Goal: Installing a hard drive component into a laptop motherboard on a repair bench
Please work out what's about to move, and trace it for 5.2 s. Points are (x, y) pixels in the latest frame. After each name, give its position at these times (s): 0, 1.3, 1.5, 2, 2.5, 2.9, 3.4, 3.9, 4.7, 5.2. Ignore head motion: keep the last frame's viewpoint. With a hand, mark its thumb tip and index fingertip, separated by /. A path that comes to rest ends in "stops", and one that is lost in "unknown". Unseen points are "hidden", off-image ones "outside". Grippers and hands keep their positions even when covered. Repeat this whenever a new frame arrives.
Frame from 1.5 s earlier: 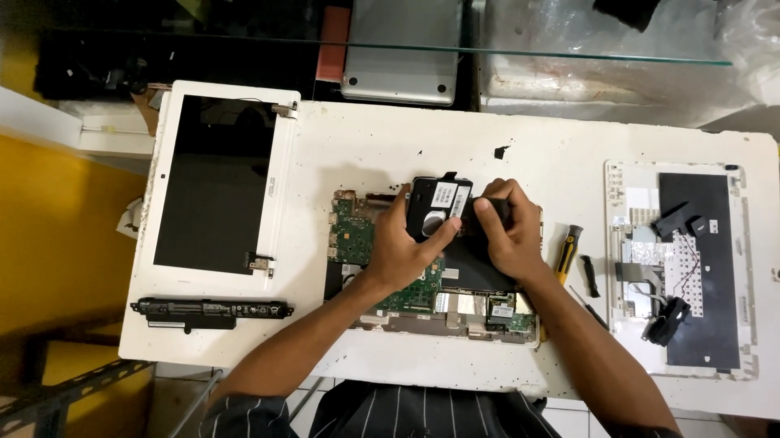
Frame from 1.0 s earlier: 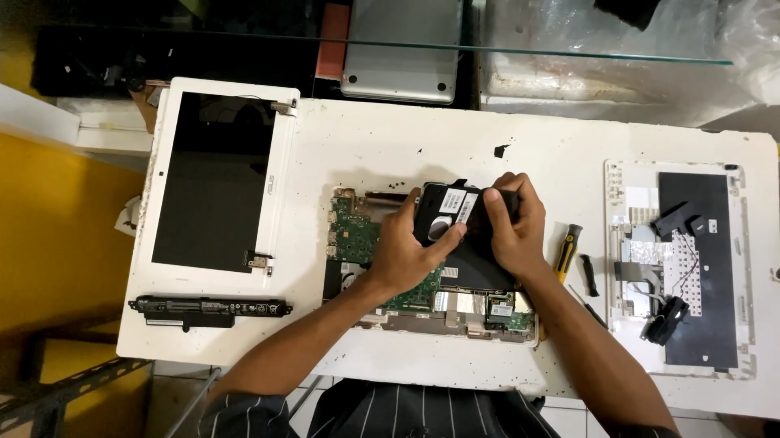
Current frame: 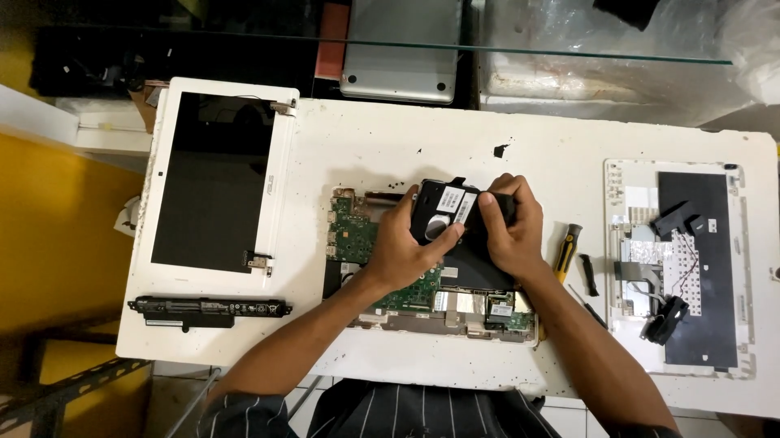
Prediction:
black hard drive with white labels: (444, 212) (443, 210) (438, 206) (442, 210) (434, 204) (429, 199) (440, 209) (442, 211) (428, 202) (423, 198)
small black pad: (501, 211) (499, 212) (498, 213) (502, 206) (488, 211) (482, 214) (491, 213) (491, 211) (477, 228) (473, 226)
left hand: (458, 225)/(436, 183) (461, 225)/(448, 205) (456, 222)/(445, 196) (459, 227)/(446, 204) (454, 221)/(441, 198) (446, 215)/(437, 194) (456, 217)/(437, 183) (459, 220)/(433, 188) (451, 206)/(416, 181) (443, 207)/(423, 185)
right hand: (487, 191)/(493, 207) (482, 196)/(489, 209) (482, 194)/(488, 209) (494, 187)/(493, 200) (473, 200)/(476, 211) (466, 207)/(465, 211) (472, 203)/(472, 205) (476, 197)/(482, 210) (455, 220)/(462, 225) (454, 217)/(461, 222)

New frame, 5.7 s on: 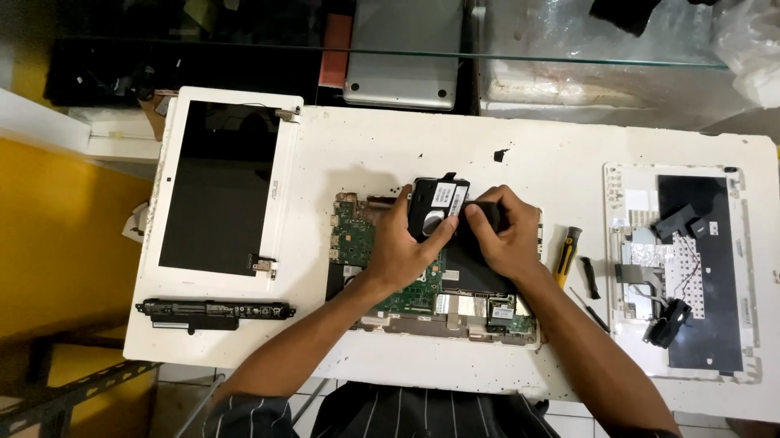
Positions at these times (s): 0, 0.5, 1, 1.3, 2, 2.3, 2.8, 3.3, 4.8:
black hard drive with white labels: (438, 209) (441, 210) (442, 212) (443, 214) (449, 223) (443, 217) (442, 215) (382, 175) (400, 183)
small black pad: (487, 215) (491, 212) (493, 210) (492, 211) (502, 202) (493, 211) (495, 211) (507, 182) (480, 207)
left hand: (459, 215)/(413, 178) (462, 218)/(427, 183) (461, 221)/(427, 186) (462, 221)/(431, 190) (468, 232)/(445, 198) (462, 225)/(431, 193) (460, 224)/(427, 189) (406, 174)/(388, 169) (412, 185)/(404, 178)
right hand: (471, 204)/(475, 215) (473, 198)/(478, 210) (475, 195)/(483, 207) (478, 197)/(485, 212) (492, 187)/(496, 201) (480, 197)/(486, 213) (481, 196)/(488, 210) (508, 176)/(506, 173) (476, 198)/(481, 187)

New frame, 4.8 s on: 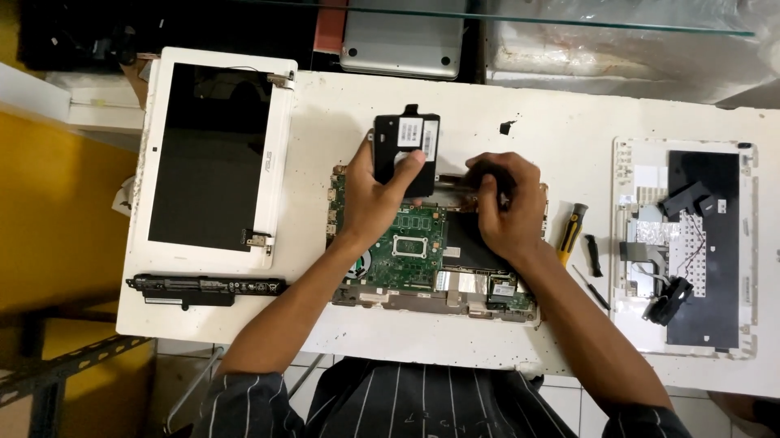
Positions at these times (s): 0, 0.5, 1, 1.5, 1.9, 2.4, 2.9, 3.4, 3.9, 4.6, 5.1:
black hard drive with white labels: (406, 153) (371, 138) (380, 144) (391, 152) (397, 162) (407, 168) (405, 171) (422, 180) (444, 196) (437, 191) (437, 189)
small black pad: (490, 181) (417, 280) (417, 258) (415, 223) (429, 216) (448, 205) (468, 194) (485, 188) (500, 188) (491, 198) (492, 192)
laptop base with green motherboard: (434, 246) (431, 246) (428, 200) (424, 169) (428, 146) (433, 132) stops
yellow and black utility knife: (572, 231) (572, 231) (572, 231) (575, 239) (577, 241) (586, 243) stops
small yellow-handled screwdriver: hidden (545, 292) (545, 292) (534, 304) (526, 313) (523, 302) stops
left hand: (419, 155)/(410, 149) (385, 133)/(375, 130) (395, 144)/(386, 139) (408, 150)/(397, 149) (413, 160)/(398, 158) (416, 164)/(403, 158) (421, 169)/(407, 164) (439, 179)/(426, 171) (459, 197)/(449, 187) (449, 190)/(438, 187) (450, 187)/(441, 180)
right hand: (485, 171)/(492, 159) (406, 320)/(404, 284) (409, 277)/(401, 261) (402, 245)/(399, 232) (408, 223)/(419, 217) (421, 212)/(442, 205) (452, 194)/(440, 172) (478, 186)/(482, 165) (494, 178)/(498, 170) (475, 190)/(476, 183) (474, 190)/(471, 185)

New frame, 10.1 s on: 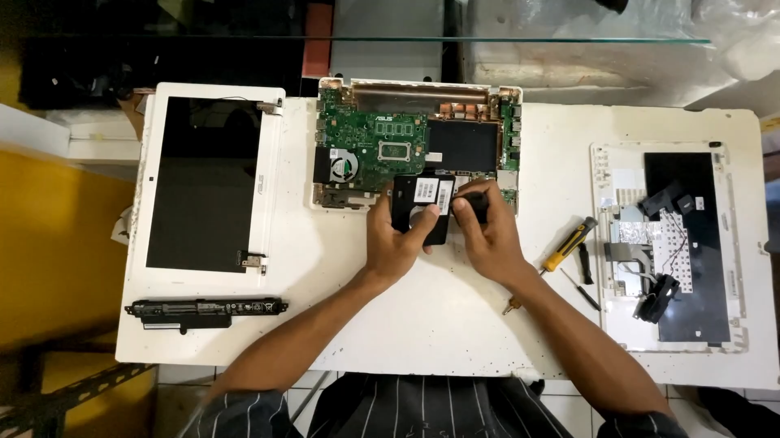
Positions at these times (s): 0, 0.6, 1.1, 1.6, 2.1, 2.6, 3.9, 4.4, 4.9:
black hard drive with white labels: (423, 208) (414, 204) (423, 209) (413, 201) (419, 207) (423, 207) (408, 199) (424, 207) (430, 214)
small black pad: (473, 206) (465, 212) (476, 206) (462, 214) (471, 208) (473, 208) (471, 228) (475, 216) (491, 212)
right hand: (461, 197)/(454, 198) (455, 202)/(449, 202) (463, 197)/(457, 195) (450, 206)/(447, 206) (461, 199)/(455, 200) (463, 201)/(456, 201) (450, 219)/(454, 216) (460, 208)/(460, 203) (472, 198)/(475, 201)

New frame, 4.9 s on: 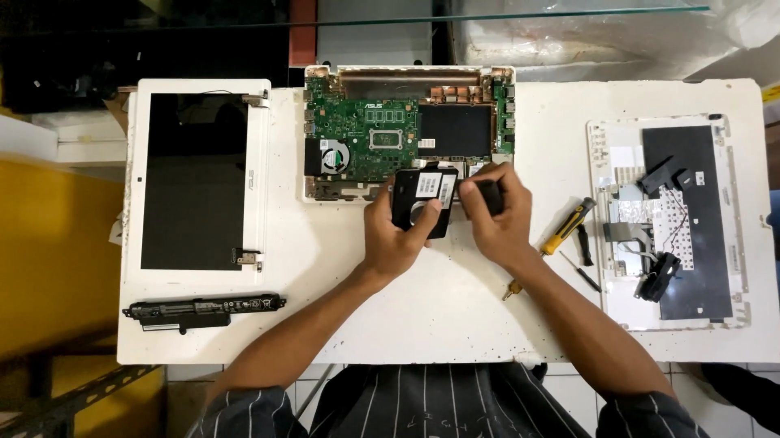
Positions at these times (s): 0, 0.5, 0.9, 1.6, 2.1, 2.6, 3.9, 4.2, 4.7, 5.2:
black hard drive with white labels: (423, 202) (417, 199) (414, 198) (419, 199) (415, 197) (407, 190) (404, 190) (409, 193) (407, 192) (415, 195)
small black pad: (486, 197) (474, 205) (472, 199) (477, 182) (468, 187) (457, 199) (451, 201) (457, 196) (458, 195) (465, 190)
left hand: (435, 200)/(423, 194) (432, 198)/(418, 191) (428, 197)/(414, 190) (429, 201)/(417, 195) (427, 195)/(414, 187) (419, 187)/(408, 182) (414, 185)/(404, 180) (421, 189)/(409, 186) (421, 187)/(408, 184) (428, 193)/(413, 189)
right hand: (466, 184)/(469, 187) (456, 192)/(462, 197) (457, 188)/(457, 188) (471, 177)/(477, 169) (461, 184)/(467, 174) (443, 195)/(444, 192) (439, 204)/(443, 199) (446, 198)/(448, 193) (452, 194)/(452, 189) (450, 188)/(453, 186)

